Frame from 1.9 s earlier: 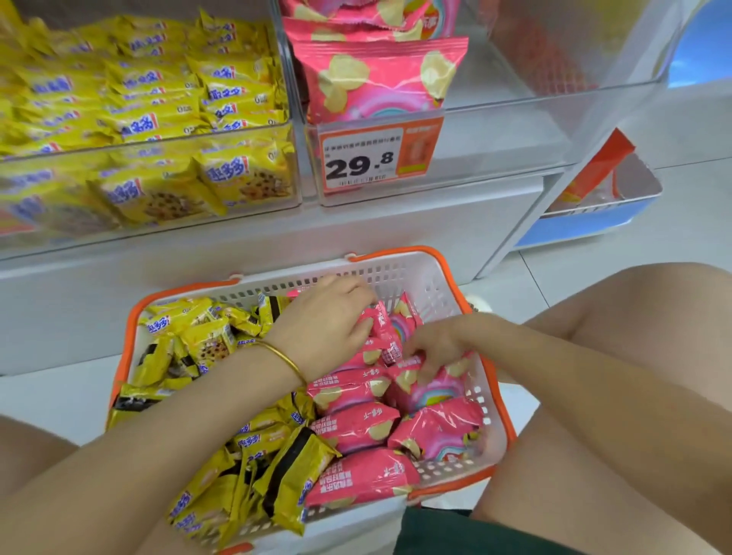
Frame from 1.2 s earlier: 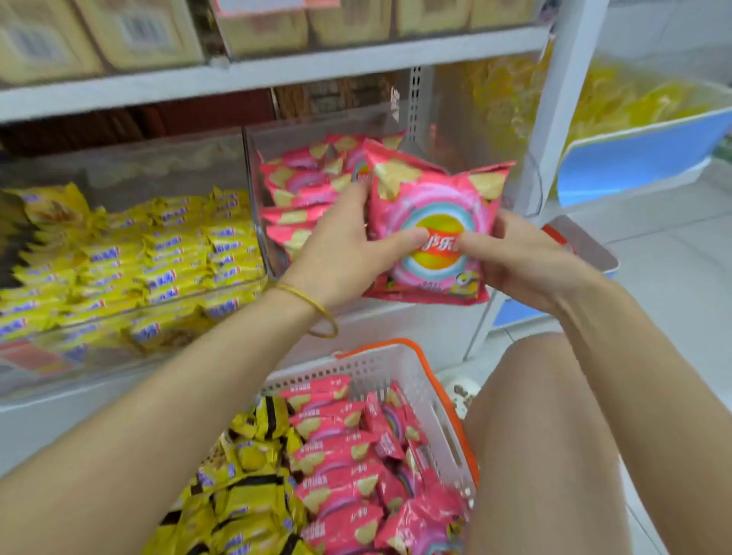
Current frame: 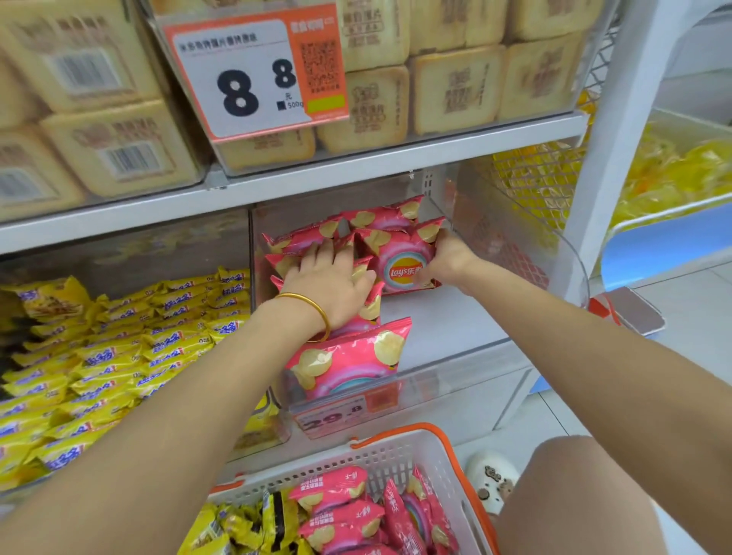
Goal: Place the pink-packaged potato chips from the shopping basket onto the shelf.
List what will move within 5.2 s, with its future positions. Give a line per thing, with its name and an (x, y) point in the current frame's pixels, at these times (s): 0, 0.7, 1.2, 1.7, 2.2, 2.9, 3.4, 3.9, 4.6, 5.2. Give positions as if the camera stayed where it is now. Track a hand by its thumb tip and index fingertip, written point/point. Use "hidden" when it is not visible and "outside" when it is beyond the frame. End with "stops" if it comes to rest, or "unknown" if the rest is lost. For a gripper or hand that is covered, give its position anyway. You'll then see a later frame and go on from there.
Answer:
pink Lay's chip bag: outside outside outside outside outside outside (440, 271) (404, 281) (412, 275) (412, 275)
left hand: (369, 268)/(350, 241) (361, 552)/(370, 528) outside/(386, 542) outside outside/(389, 514) (447, 496)/(423, 449) (393, 276)/(356, 273) (375, 287)/(357, 251) (339, 543)/(352, 518) outside/(326, 491)
right hand: (406, 284)/(422, 249) outside/(408, 536) outside outside (434, 507)/(427, 515) outside/(419, 493) (435, 282)/(454, 261) (415, 307)/(418, 283) (383, 530)/(378, 512) (359, 529)/(359, 520)

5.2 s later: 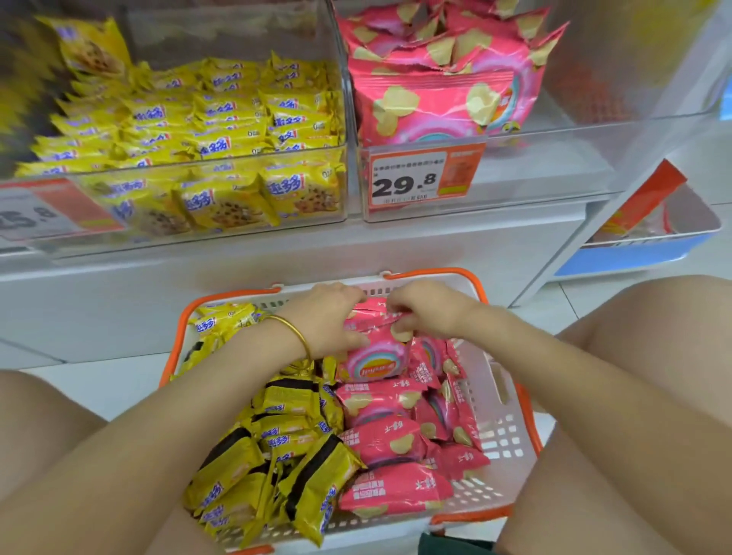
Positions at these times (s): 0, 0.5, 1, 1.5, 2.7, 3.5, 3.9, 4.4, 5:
pink Lay's chip bag: (375, 349) (488, 218) (536, 70) (506, 110) (531, 75) stops
pink Lay's chip bag: (377, 339) (377, 339) (377, 339) (377, 339) (372, 346) outside (564, 89) (526, 142) (531, 129)
left hand: (370, 334)/(367, 290) (491, 198)/(464, 157) (488, 69)/(449, 67) (483, 78)/(440, 86) (364, 291)/(369, 276) outside (485, 53)/(486, 48) (520, 11)/(525, 3) (364, 289)/(375, 284)
right hand: (395, 324)/(396, 317) (511, 247)/(486, 194) (538, 97)/(554, 61) (510, 143)/(519, 132) (396, 343)/(394, 333) outside (600, 86)/(623, 34) (572, 117)/(606, 66) (392, 396)/(389, 364)

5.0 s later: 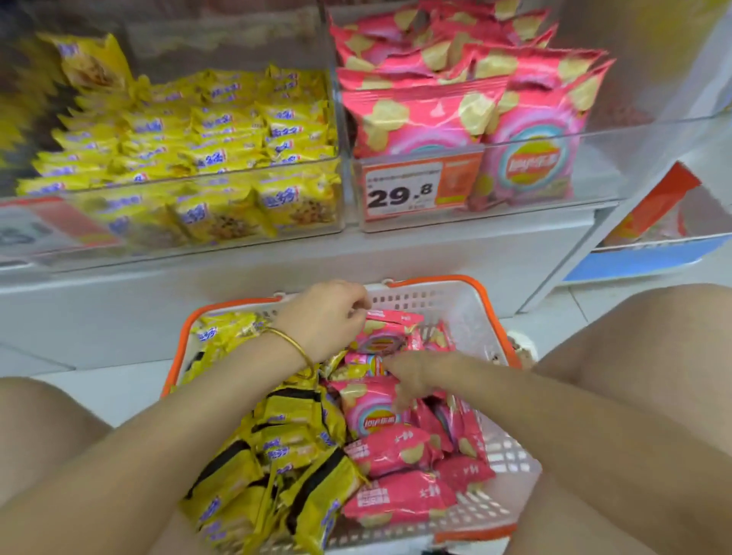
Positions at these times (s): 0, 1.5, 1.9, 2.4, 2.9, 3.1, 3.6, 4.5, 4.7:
pink Lay's chip bag: (374, 409) outside (542, 36) (518, 19) (527, 32) (541, 17) outside stops
pink Lay's chip bag: (385, 332) (385, 332) (385, 332) (385, 332) (385, 332) (385, 332) (385, 332) (429, 298) (526, 200)
left hand: (361, 300)/(373, 295) (530, 19)/(512, 5) (520, 24)/(497, 10) (516, 26)/(488, 8) (515, 28)/(490, 9) (511, 16)/(497, 6) (420, 256)/(427, 258) (390, 250)/(406, 240) (471, 92)/(491, 68)
right hand: (393, 408)/(391, 374) (595, 17)/outside (553, 57)/outside outside (556, 16)/outside outside (438, 269)/(418, 265) (430, 287)/(439, 267) (567, 150)/(565, 155)

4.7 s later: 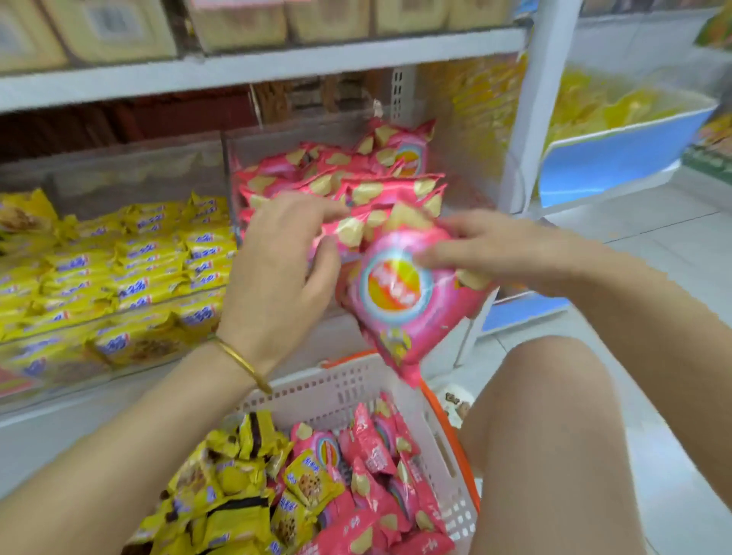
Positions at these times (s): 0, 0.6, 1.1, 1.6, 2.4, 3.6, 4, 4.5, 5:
pink Lay's chip bag: (406, 286) (447, 135) (421, 172) (415, 171) (418, 152) stops
pink Lay's chip bag: (371, 441) (371, 441) (371, 441) (371, 441) (371, 441) (336, 382) (351, 341) (478, 114) (436, 173)
left hand: (327, 234)/(342, 213) (398, 143)/(381, 142) (380, 164)/(371, 138) (380, 168)/(368, 143) (301, 398)/(308, 400) (332, 403)/(320, 378) (366, 339)/(360, 319) (392, 142)/(387, 157) (401, 186)/(386, 156)
right hand: (409, 258)/(412, 260) (457, 119)/(480, 95) (429, 178)/(415, 136) (421, 152)/(390, 124) (354, 376)/(338, 378) (345, 349)/(356, 383) (363, 348)/(354, 314) (475, 117)/(506, 69) (430, 176)/(421, 145)

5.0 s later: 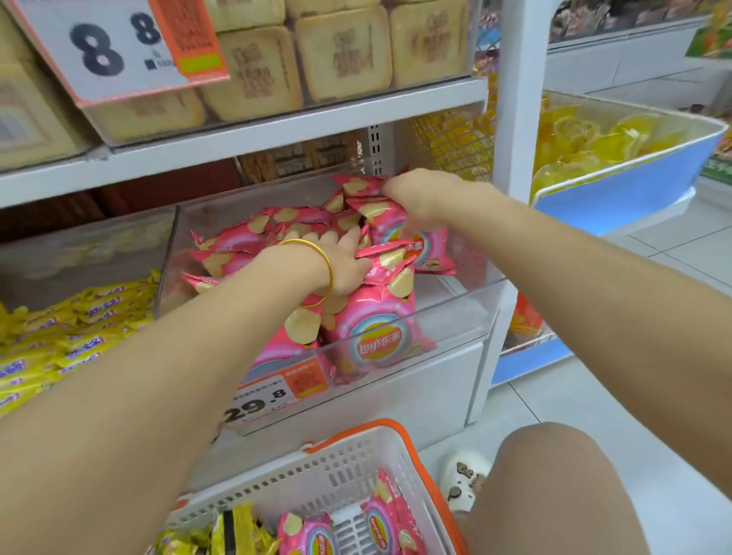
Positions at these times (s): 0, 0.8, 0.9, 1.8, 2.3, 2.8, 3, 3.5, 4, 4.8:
pink Lay's chip bag: outside outside outside outside (329, 534) (482, 211) (460, 207) (450, 237) (426, 255) (424, 273)
left hand: (368, 255)/(353, 220) (354, 232)/(341, 219) (334, 258)/(335, 232) (279, 532)/(286, 506) (316, 548)/(316, 473) (358, 227)/(359, 213) (412, 258)/(387, 254) (403, 268)/(381, 250) (400, 267)/(371, 245) (402, 267)/(368, 246)
right hand: (402, 239)/(390, 205) (431, 204)/(398, 174) (440, 207)/(409, 182) outside/(359, 554) (318, 497)/(323, 473) (451, 198)/(490, 154) (447, 186)/(476, 135) (431, 224)/(443, 200) (429, 269)/(385, 220) (454, 237)/(419, 195)

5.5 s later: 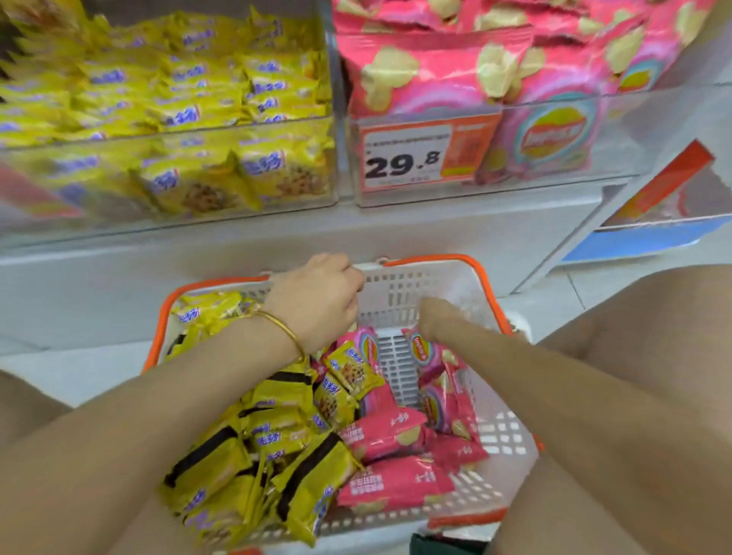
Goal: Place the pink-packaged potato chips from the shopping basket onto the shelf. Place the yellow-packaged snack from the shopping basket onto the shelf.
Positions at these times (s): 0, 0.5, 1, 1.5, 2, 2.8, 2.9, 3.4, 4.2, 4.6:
pink Lay's chip bag: (428, 349) (403, 341) (582, 184) outside outside (688, 104) (688, 97) (688, 97) hidden hidden
yellow cookie snack pack: hidden hidden hidden hidden hidden hidden hidden hidden (281, 447) (296, 441)
left hand: (360, 285)/(356, 284) (356, 289)/(361, 280) (483, 87)/(507, 36) (645, 38)/(635, 4) (624, 26)/(602, 13) (632, 36)/(596, 31) (633, 38)/(594, 37) (422, 278)/(416, 268) (277, 344)/(270, 333) (275, 371)/(266, 371)
right hand: (427, 324)/(424, 312) (406, 346)/(417, 324) (574, 182)/(587, 158) outside outside (670, 75)/(635, 54) (680, 64)/(644, 23) (466, 239)/(448, 227) (329, 489)/(309, 438) (288, 432)/(300, 424)

